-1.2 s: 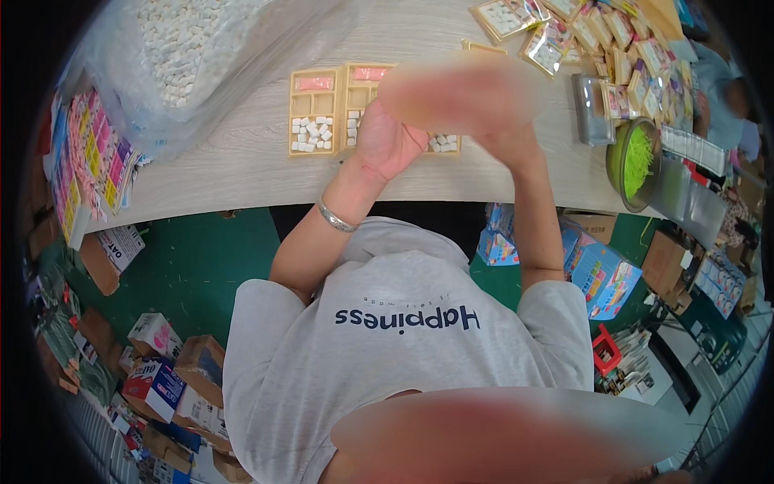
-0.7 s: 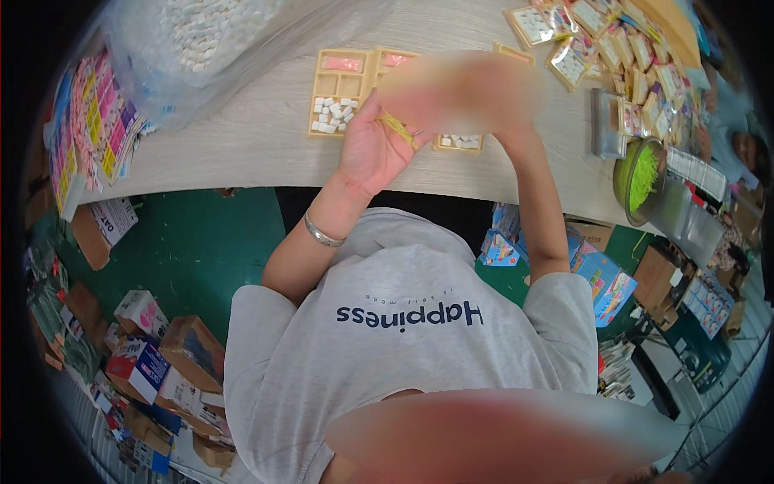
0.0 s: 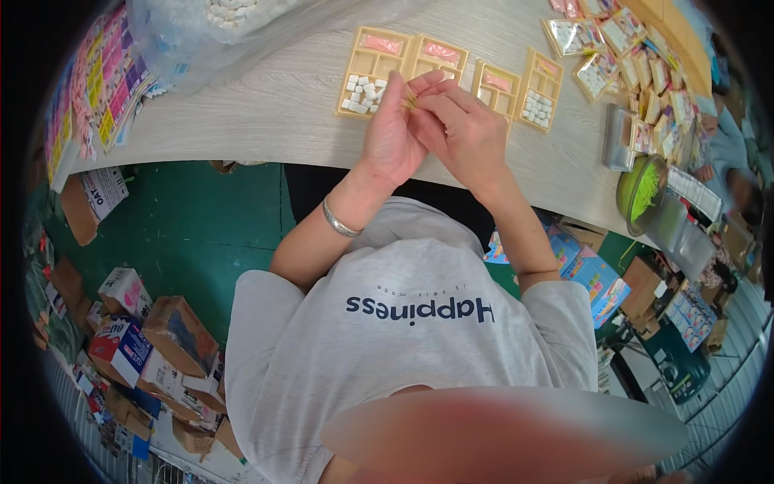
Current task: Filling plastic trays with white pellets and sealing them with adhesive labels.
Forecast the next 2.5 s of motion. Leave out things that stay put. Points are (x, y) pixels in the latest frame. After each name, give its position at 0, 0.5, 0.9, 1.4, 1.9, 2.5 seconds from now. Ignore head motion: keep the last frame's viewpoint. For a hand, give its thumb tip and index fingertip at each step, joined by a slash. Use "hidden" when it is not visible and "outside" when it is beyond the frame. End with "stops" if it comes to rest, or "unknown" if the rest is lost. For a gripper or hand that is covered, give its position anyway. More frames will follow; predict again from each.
bunch of thin yellow-green plastic sticks: (409, 104) (396, 112) (359, 108) (428, 113) hidden hidden
left hand: (384, 70)/(438, 75) (371, 76)/(405, 60) (335, 84)/(359, 68) (419, 91)/(439, 60) unknown
right hand: (419, 113)/(422, 102) (423, 93)/(425, 81) (387, 87)/(387, 80) (432, 123)/(431, 113) (648, 179)/(651, 183) outside

